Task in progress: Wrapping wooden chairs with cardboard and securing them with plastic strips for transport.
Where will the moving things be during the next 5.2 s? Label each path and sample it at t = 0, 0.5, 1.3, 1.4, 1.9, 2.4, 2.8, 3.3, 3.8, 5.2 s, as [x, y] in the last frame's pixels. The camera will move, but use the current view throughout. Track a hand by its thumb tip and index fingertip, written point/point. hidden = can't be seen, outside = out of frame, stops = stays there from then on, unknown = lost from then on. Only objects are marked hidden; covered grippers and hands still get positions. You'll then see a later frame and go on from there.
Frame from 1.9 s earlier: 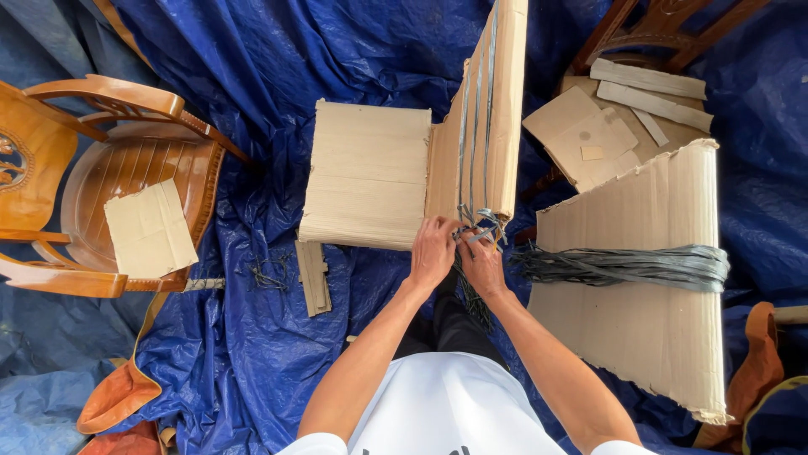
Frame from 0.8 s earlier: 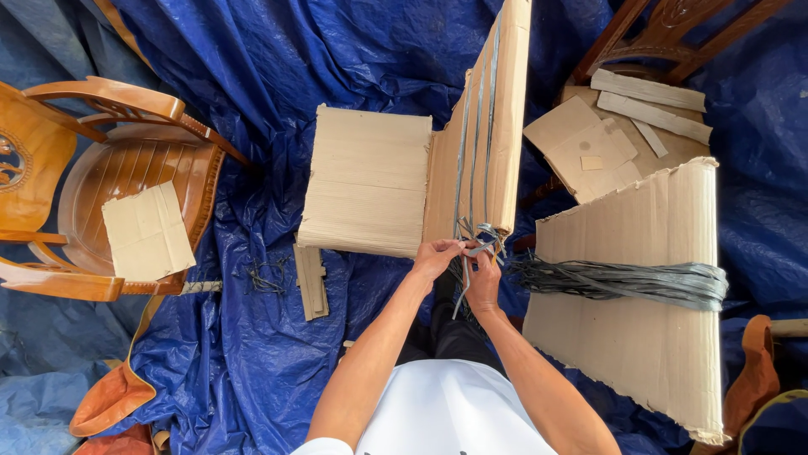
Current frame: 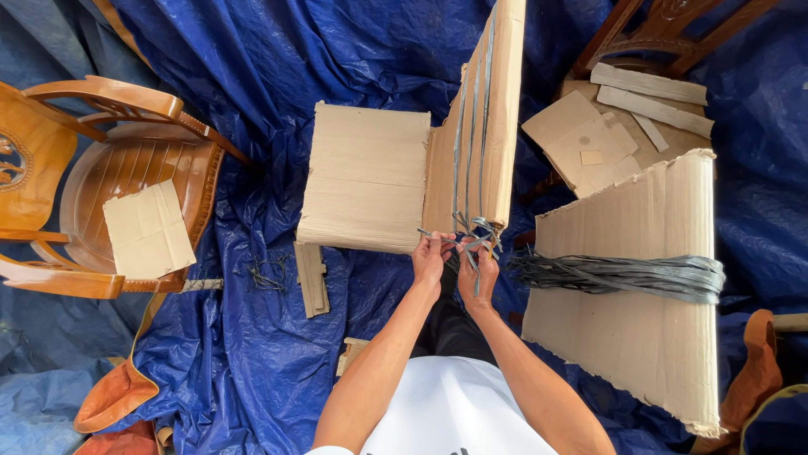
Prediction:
left hand: [438, 232]/[448, 237] [426, 219]/[436, 224] [424, 217]/[433, 223] [423, 217]/[432, 224] [424, 217]/[433, 225] [427, 215]/[436, 223] [444, 220]/[444, 226] [460, 236]/[457, 235] stops
right hand: [458, 247]/[467, 247] [474, 242]/[473, 243] [475, 262]/[469, 270] [467, 262]/[465, 266] [465, 240]/[475, 237] [469, 243]/[472, 249] [475, 243]/[473, 246] [476, 242]/[473, 247] [478, 244]/[473, 246] [464, 243]/[462, 252]

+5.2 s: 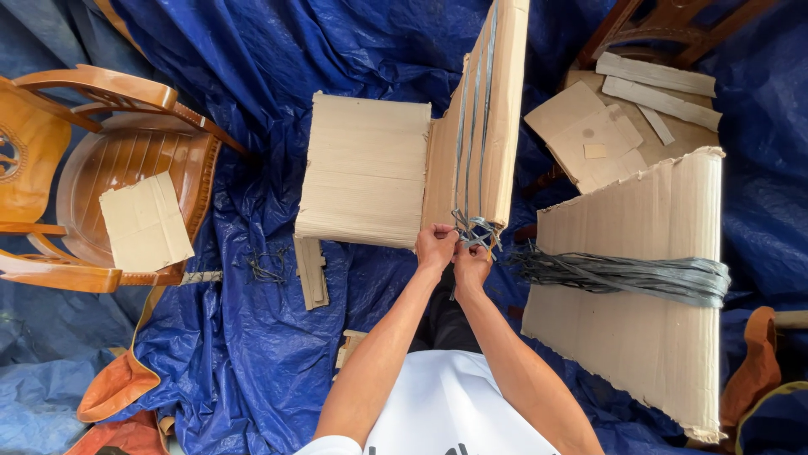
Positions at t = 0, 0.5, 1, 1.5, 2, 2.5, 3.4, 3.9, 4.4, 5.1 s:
left hand: [457, 232]/[452, 230] [455, 236]/[451, 235] [454, 237]/[454, 230] [457, 237]/[455, 233] [448, 234]/[448, 230] [452, 235]/[452, 228] [449, 234]/[449, 228] [448, 236]/[445, 230] [444, 241]/[444, 235] [437, 231]/[436, 232]

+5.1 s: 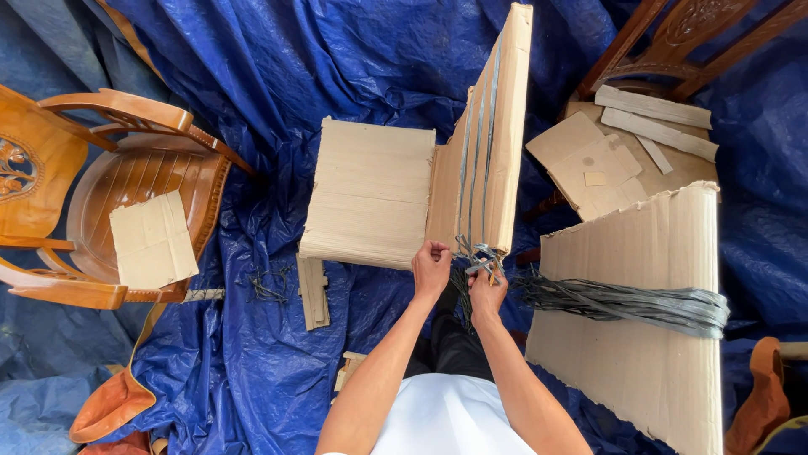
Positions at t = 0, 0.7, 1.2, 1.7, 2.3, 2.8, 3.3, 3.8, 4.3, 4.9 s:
grey plastic tying strip: hidden hidden hidden hidden hidden hidden hidden hidden [715, 307] [646, 288]
left hand: [445, 247]/[444, 249] [440, 248]/[440, 245] [440, 248]/[440, 244] [440, 248]/[440, 244] [439, 249]/[438, 247] [456, 279]/[455, 263] [483, 301]/[486, 286] [481, 303]/[485, 288] [478, 305]/[483, 291] [501, 302]/[502, 289]
right hand: [481, 263]/[476, 264] [485, 262]/[478, 266] [486, 262]/[478, 265] [487, 263]/[480, 264] [505, 268]/[496, 271] [679, 299]/[679, 292] [706, 300]/[717, 286] [717, 306]/[717, 303] [727, 305]/[729, 304] [709, 344]/[690, 349]

